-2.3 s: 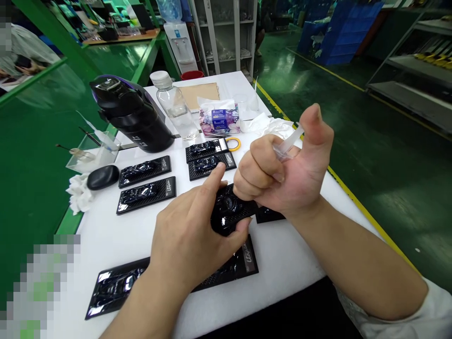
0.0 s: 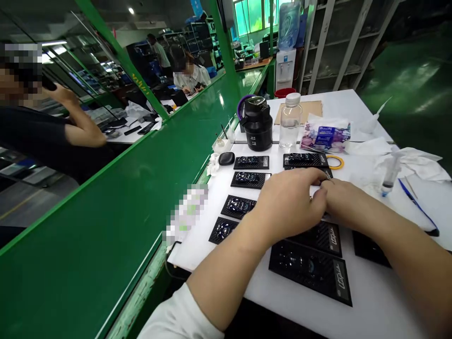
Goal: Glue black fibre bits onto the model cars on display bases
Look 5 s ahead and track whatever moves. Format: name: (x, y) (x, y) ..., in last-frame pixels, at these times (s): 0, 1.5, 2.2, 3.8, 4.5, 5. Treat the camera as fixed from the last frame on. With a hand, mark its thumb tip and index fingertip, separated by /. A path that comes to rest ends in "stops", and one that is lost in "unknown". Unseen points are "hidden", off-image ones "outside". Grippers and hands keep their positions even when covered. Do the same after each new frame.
tiny black fibre bit: hidden (329, 182) (338, 188) hidden hidden hidden
left hand: (330, 192)/(333, 182) (318, 185)/(328, 178) (333, 190)/(331, 193) unknown

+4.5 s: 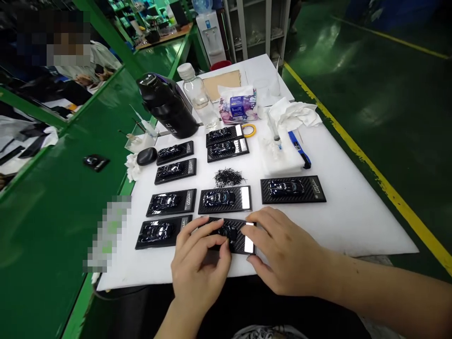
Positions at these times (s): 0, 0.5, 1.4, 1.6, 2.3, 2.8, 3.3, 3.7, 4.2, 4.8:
left hand: (221, 242)/(226, 244) (221, 237)/(225, 243) (217, 234)/(210, 222) (219, 233)/(211, 221) (221, 234)/(212, 221) (214, 253)/(225, 245) (200, 242)/(205, 240) (211, 252)/(225, 222) (213, 250)/(226, 222) (219, 236)/(222, 219)
right hand: (254, 256)/(242, 235) (252, 259)/(232, 237) (253, 258)/(229, 239) stops

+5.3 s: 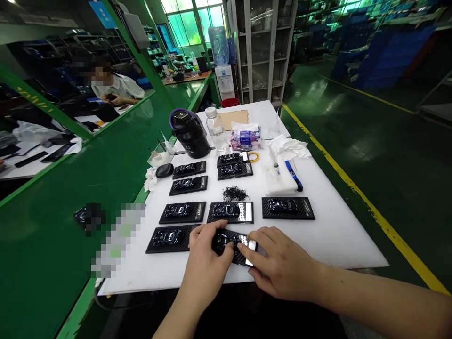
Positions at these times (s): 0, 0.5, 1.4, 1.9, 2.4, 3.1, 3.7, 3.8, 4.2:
left hand: (227, 242)/(226, 225) (229, 240)/(222, 223) (228, 241)/(222, 228) (223, 257)/(232, 247) (222, 256)/(233, 249) (226, 259)/(234, 250) (224, 256)/(232, 252) (223, 247)/(229, 243) (228, 243)/(232, 237)

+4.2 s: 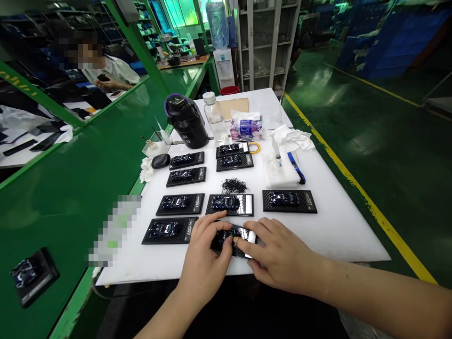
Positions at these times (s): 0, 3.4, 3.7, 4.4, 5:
clear glue syringe: (276, 151) (268, 151) (277, 143) (307, 119) (321, 146)
model car on black display base: (230, 238) outside outside hidden hidden
model car on black display base: (34, 276) outside outside (189, 194) (260, 183)
left hand: (227, 236)/(231, 230) outside unknown
right hand: (253, 260)/(235, 242) (272, 159)/(270, 140) (282, 149)/(285, 130) (296, 130)/(310, 99) (357, 113)/(318, 167)

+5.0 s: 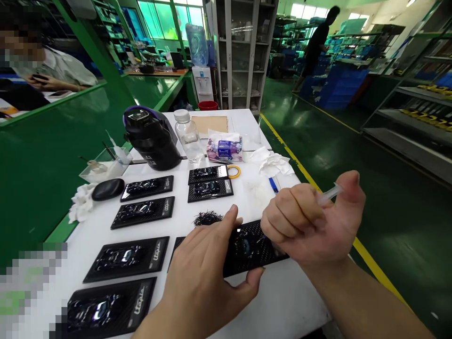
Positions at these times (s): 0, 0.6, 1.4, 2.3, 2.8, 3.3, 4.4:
clear glue syringe: (321, 199) (315, 209) (261, 261) (271, 176) (268, 179) (264, 181) (264, 181)
model car on black display base: (247, 247) (245, 248) (246, 261) (88, 230) (80, 239) stops
tiny black fibre bit: hidden hidden hidden hidden hidden (198, 215) (207, 234)
left hand: (249, 259)/(238, 207) (248, 261)/(237, 207) (247, 266)/(242, 217) (106, 221)/(70, 221) (194, 216)/(201, 216) (192, 214)/(194, 217) (204, 236)/(201, 243)
right hand: (361, 167)/(320, 225) (355, 177)/(314, 231) (283, 292)/(264, 264) (269, 167)/(269, 175) (260, 175)/(271, 161) (237, 207)/(234, 205) (214, 235)/(207, 245)

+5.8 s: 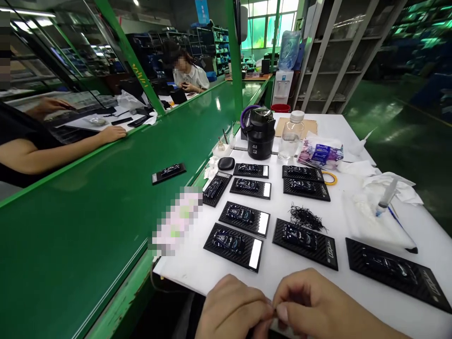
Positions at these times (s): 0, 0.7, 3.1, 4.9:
model car on black display base: (233, 246) (235, 243) (237, 253) (101, 239)
right hand: (279, 315)/(271, 314) (258, 273)/(241, 243) (261, 269)/(239, 254) (291, 210)/(288, 206)

